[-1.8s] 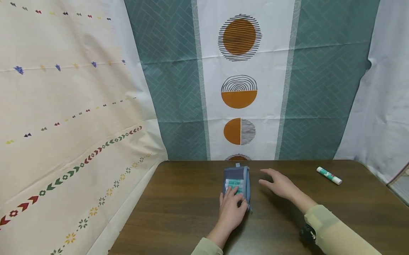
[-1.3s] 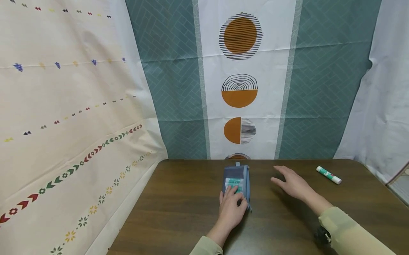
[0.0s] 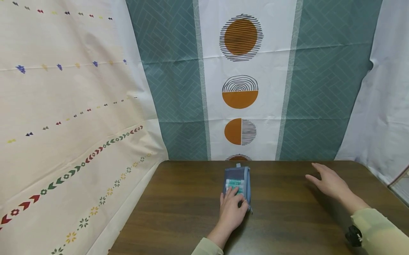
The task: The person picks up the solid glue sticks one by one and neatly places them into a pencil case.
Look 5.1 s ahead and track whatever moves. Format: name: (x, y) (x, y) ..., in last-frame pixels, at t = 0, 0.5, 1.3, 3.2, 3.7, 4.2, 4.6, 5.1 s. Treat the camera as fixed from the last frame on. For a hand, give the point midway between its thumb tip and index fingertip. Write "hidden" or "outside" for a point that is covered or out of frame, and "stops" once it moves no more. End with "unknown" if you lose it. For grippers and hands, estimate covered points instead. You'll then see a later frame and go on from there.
green and white glue stick: (330, 176) (330, 176) (330, 177) hidden hidden (331, 177) (325, 175) (309, 171)
right hand: (309, 171) (321, 172) (333, 177) unknown

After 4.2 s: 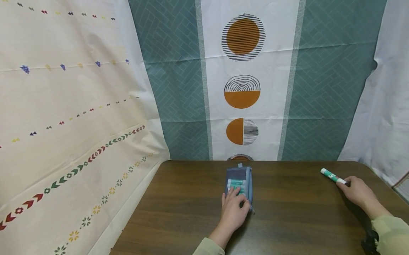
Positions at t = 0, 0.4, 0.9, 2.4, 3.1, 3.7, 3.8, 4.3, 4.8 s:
green and white glue stick: (334, 177) (327, 176) (311, 171) (267, 172) (257, 177) (249, 177) (248, 176) (244, 177) (244, 178)
right hand: (343, 184) (337, 181) (319, 177) (273, 177) (262, 179) (254, 179) stops

